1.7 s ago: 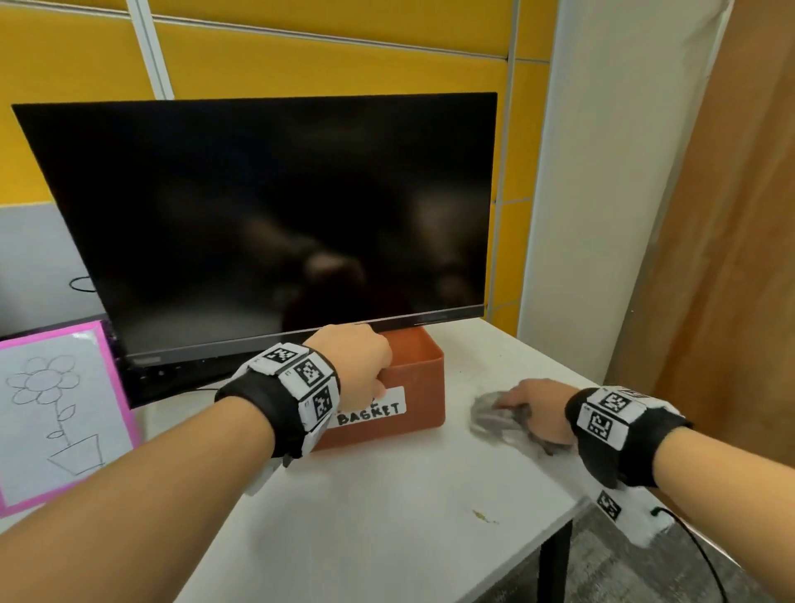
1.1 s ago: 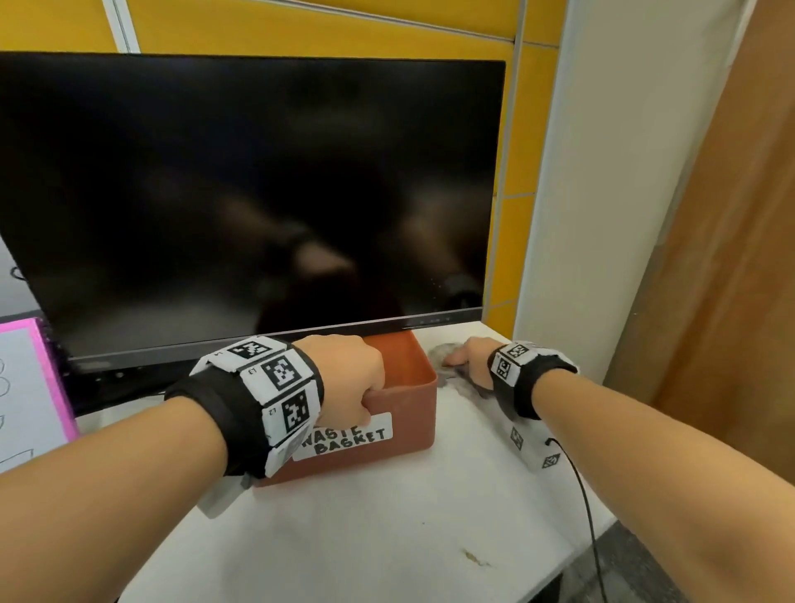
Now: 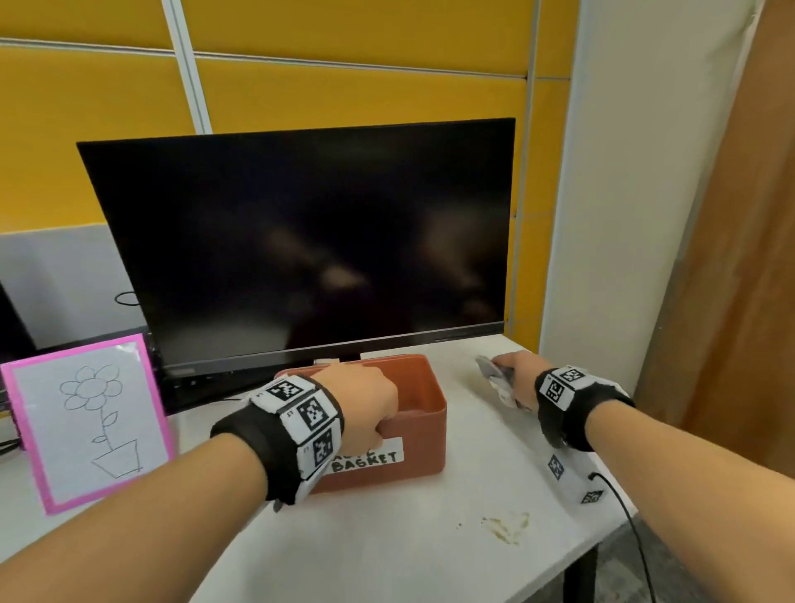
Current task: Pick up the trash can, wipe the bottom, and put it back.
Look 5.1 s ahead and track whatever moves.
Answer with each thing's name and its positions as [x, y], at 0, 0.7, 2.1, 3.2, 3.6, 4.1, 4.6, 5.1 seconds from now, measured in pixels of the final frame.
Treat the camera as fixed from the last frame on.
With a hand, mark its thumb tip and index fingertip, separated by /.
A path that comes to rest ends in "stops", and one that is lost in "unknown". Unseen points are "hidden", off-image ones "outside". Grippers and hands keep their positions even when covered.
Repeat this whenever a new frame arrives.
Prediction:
red-brown plastic waste basket: [383, 425] [370, 424] [254, 561] [219, 589] outside [245, 598] outside [187, 597]
crumpled grey wiping cloth: [497, 378] [459, 432] [429, 552] outside outside [453, 545] outside [461, 510]
left hand: [385, 427]/[381, 424] [369, 435]/[360, 432] [287, 523]/[264, 508] [210, 509]/[189, 526] [299, 539]/[267, 550] outside/[197, 592] [316, 543]/[331, 510] [211, 574]/[221, 562]
right hand: [509, 388]/[492, 365] [488, 441]/[450, 442] [452, 566]/[416, 528] outside/[332, 583] [379, 595]/[349, 572] [468, 571]/[431, 550] outside/[368, 590] [471, 522]/[454, 506]

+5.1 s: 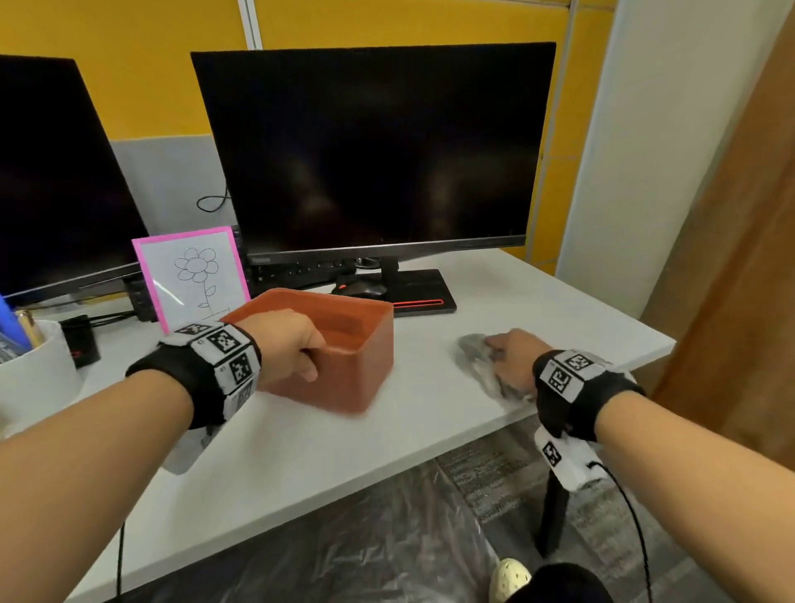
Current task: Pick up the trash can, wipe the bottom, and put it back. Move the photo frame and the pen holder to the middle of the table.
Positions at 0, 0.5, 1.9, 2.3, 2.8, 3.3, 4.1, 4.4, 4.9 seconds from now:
red-brown plastic waste basket: [323, 349] [336, 306] [479, 325] [538, 323] [562, 329] [574, 300] stops
crumpled grey wiping cloth: [482, 363] [457, 339] [601, 353] [655, 304] [591, 253] hidden hidden hidden hidden
left hand: [313, 373]/[317, 369] [347, 301]/[345, 298] [505, 319]/[503, 315] [535, 304]/[542, 312] [555, 306]/[548, 282] [416, 342]/[434, 344] [232, 490]/[223, 419] [236, 490]/[231, 406] [214, 442]/[214, 410]
right hand: [489, 369]/[476, 363] [470, 343]/[459, 337] [625, 348]/[605, 321] [678, 299]/[655, 284] [612, 240]/[598, 234] [524, 302]/[510, 299] [341, 442]/[355, 388] [330, 440]/[344, 384] [290, 411]/[309, 384]

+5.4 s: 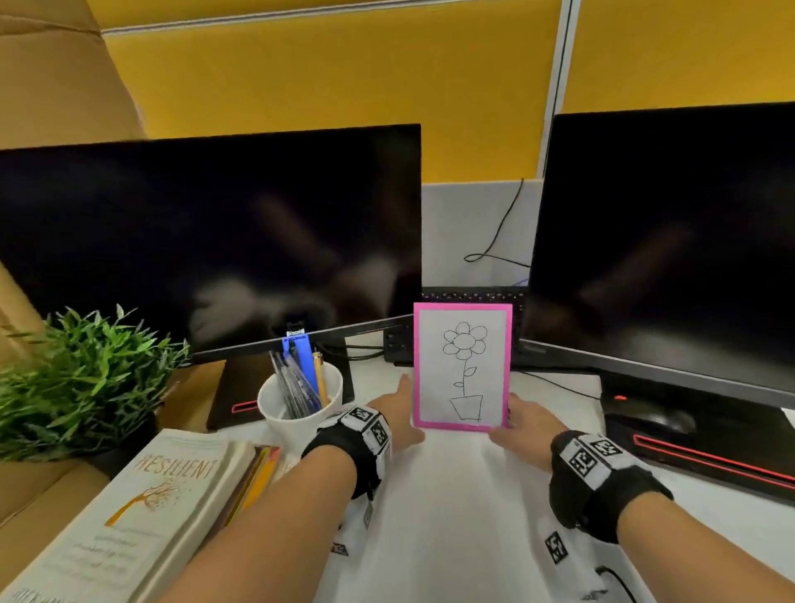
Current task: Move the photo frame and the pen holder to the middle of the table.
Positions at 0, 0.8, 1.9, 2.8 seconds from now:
white pen holder with pens: [302, 407] [319, 408] [312, 402] [287, 381]
left hand: [425, 432]/[405, 369] [296, 348]/[292, 340] [264, 374]/[282, 367] [187, 436]/[172, 439]
right hand: [488, 431]/[491, 406] [377, 383]/[377, 372] [327, 381]/[320, 353] [263, 445]/[274, 441]

